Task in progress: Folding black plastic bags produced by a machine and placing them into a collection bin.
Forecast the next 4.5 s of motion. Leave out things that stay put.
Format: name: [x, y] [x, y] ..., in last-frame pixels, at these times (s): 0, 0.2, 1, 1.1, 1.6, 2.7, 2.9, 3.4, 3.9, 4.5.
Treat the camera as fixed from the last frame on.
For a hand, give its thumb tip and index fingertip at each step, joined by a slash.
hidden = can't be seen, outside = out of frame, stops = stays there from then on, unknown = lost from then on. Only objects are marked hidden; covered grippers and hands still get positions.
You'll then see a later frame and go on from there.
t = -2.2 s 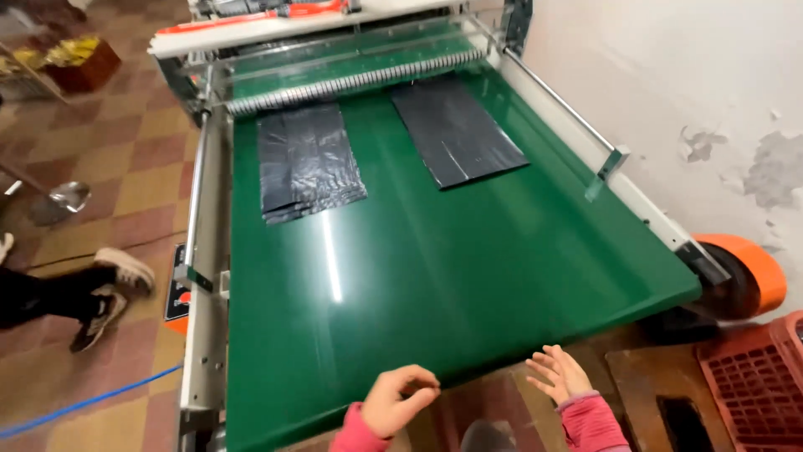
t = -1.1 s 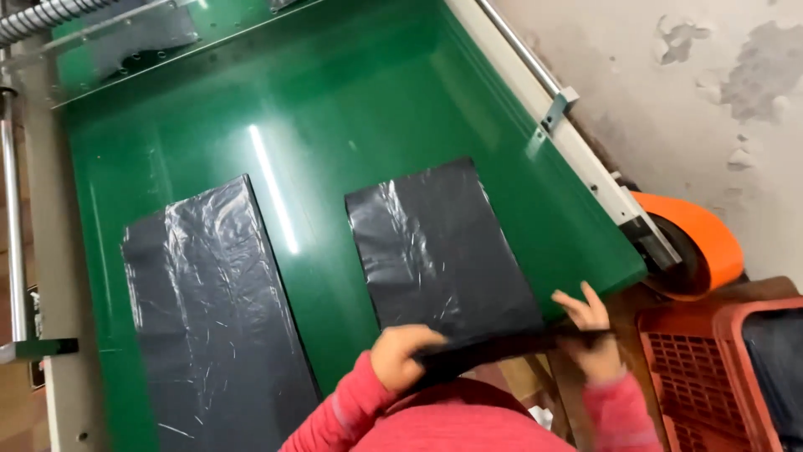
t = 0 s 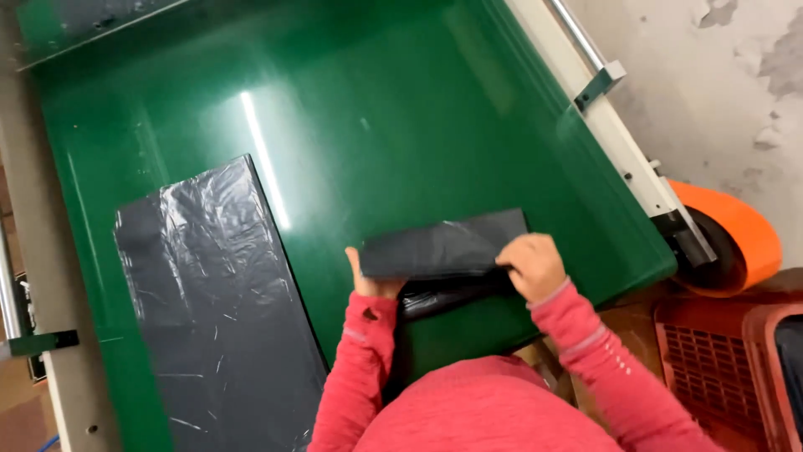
black plastic bag: [445, 255] [451, 262] [468, 299] [481, 299] [504, 332] [510, 316] stops
black plastic bag: [216, 314] [216, 314] [216, 314] [216, 314] [216, 314] [239, 409] [260, 433] [268, 367] [241, 401] [258, 407]
left hand: [350, 249]/[395, 234] [374, 263]/[378, 249] [431, 342]/[423, 338] [452, 341]/[443, 338] [450, 358]/[441, 347] outside outside [142, 373]/[133, 369] [137, 424]/[180, 391] outside
right hand: [509, 259]/[501, 255] [515, 280]/[508, 272] [453, 370]/[444, 329] [461, 361]/[453, 338] [505, 354]/[513, 359] outside outside [250, 295]/[259, 291] [232, 364]/[218, 357] outside/[254, 444]

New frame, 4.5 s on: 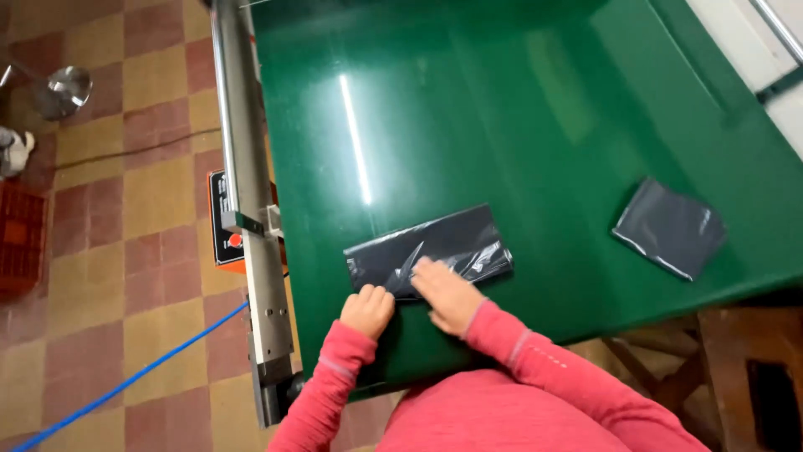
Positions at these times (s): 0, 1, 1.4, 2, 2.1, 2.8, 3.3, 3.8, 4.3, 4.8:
black plastic bag: [429, 254] [531, 280] [725, 205] [744, 224] [765, 243] outside outside outside outside hidden
black plastic bag: hidden hidden hidden hidden hidden hidden hidden outside outside [686, 232]
left hand: [396, 309]/[387, 292] [498, 261]/[498, 248] [642, 182]/[639, 171] [665, 211]/[626, 197] [666, 226]/[634, 210] outside [742, 372]/[739, 357] [590, 377]/[585, 359] [601, 359]/[614, 320] [657, 340]/[663, 332]
right hand: [443, 307]/[426, 278] [545, 292]/[542, 290] [711, 216]/[750, 200] [705, 240]/[748, 220] [726, 252]/[784, 227] outside outside [674, 313]/[679, 306] [705, 322]/[695, 316] [756, 368]/[800, 346]

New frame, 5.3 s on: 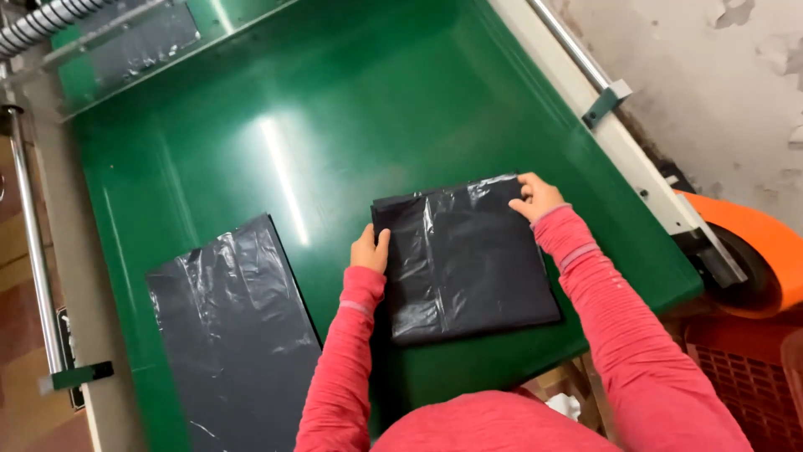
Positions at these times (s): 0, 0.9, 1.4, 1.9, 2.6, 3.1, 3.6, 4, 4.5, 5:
black plastic bag: [464, 260] [453, 271] [465, 280] [504, 294] [488, 305] stops
black plastic bag: [236, 339] [236, 339] [236, 339] [236, 339] [236, 339] [296, 345] [286, 345] [288, 357] [275, 376] [282, 373]
left hand: [391, 231]/[382, 226] [387, 239]/[422, 237] [409, 313]/[386, 283] [471, 285]/[474, 302] outside outside [124, 441]/[141, 423] [191, 373]/[173, 363] [143, 389]/[207, 361] outside/[178, 438]
right hand: [514, 203]/[520, 178] [488, 243]/[485, 232] [507, 306]/[499, 294] [505, 344]/[499, 337] outside outside [322, 322]/[309, 328] [266, 305]/[262, 279] [269, 356]/[253, 344] [322, 399]/[306, 389]

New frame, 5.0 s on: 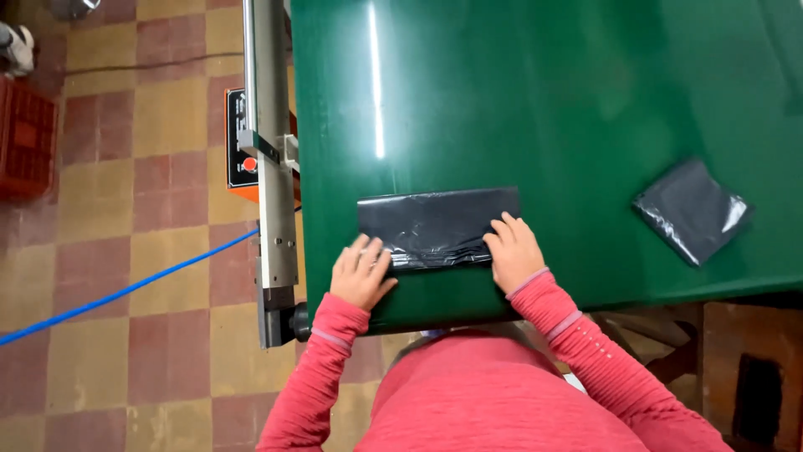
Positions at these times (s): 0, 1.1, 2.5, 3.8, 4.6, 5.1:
black plastic bag: [439, 229] [516, 246] outside outside stops
left hand: [386, 270]/[366, 237] [499, 226]/[490, 216] outside [586, 371]/[587, 352] [638, 330]/[668, 290] [708, 318]/[724, 304]
right hand: [491, 257]/[482, 242] [526, 254]/[527, 249] outside [735, 415]/[752, 417] [697, 325]/[692, 313] [771, 358]/outside

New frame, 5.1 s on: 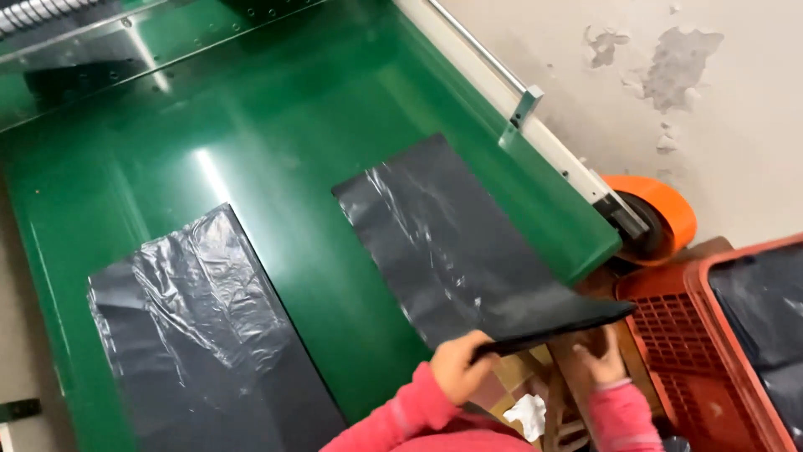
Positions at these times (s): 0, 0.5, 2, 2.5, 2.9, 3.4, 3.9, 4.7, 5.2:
black plastic bag: [458, 251] [433, 217] [453, 273] [460, 282] [466, 307] [463, 290] stops
black plastic bag: [207, 339] [207, 339] [207, 339] [207, 339] [207, 339] [210, 416] outside [244, 385] [238, 406]
left hand: [486, 360]/[489, 341] [358, 210]/[347, 207] [406, 323]/[406, 315] [426, 271]/[436, 281] [420, 309]/[401, 316] outside outside [160, 366]/[140, 359] [112, 448]/[173, 402]
right hand: [568, 338]/[580, 306] [463, 182]/[463, 163] [446, 334]/[431, 305] [479, 291]/[471, 290] [488, 331]/[491, 318] outside outside [241, 305]/[234, 274] [306, 382]/[288, 381]

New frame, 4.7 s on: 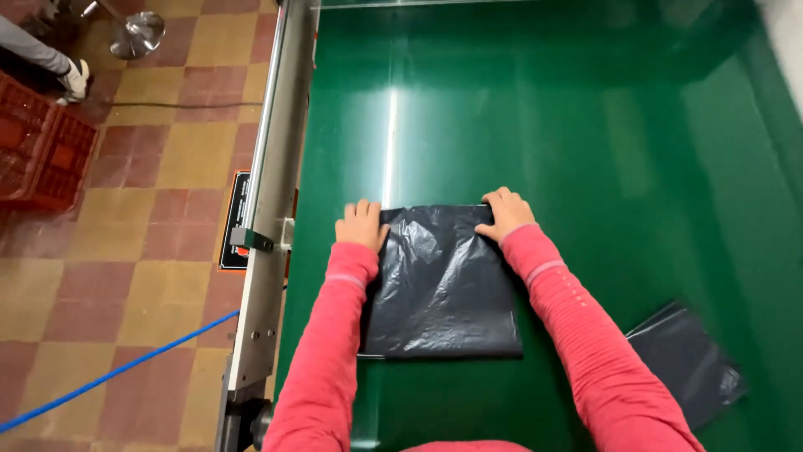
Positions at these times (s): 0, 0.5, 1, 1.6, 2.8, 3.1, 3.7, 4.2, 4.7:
black plastic bag: [439, 281] [438, 294] [472, 301] [505, 308] [741, 380] outside outside outside outside
left hand: [392, 225]/[383, 211] [338, 261]/[379, 257] [424, 342]/[421, 335] [506, 305]/[487, 289] [754, 384]/[769, 371] outside outside [564, 435]/[544, 441] [546, 387]/[539, 366]
right hand: [475, 217]/[484, 188] [504, 316]/[496, 306] [477, 368]/[473, 335] [522, 324]/[511, 325] outside outside outside [661, 398]/[660, 391] [653, 363]/[657, 361]

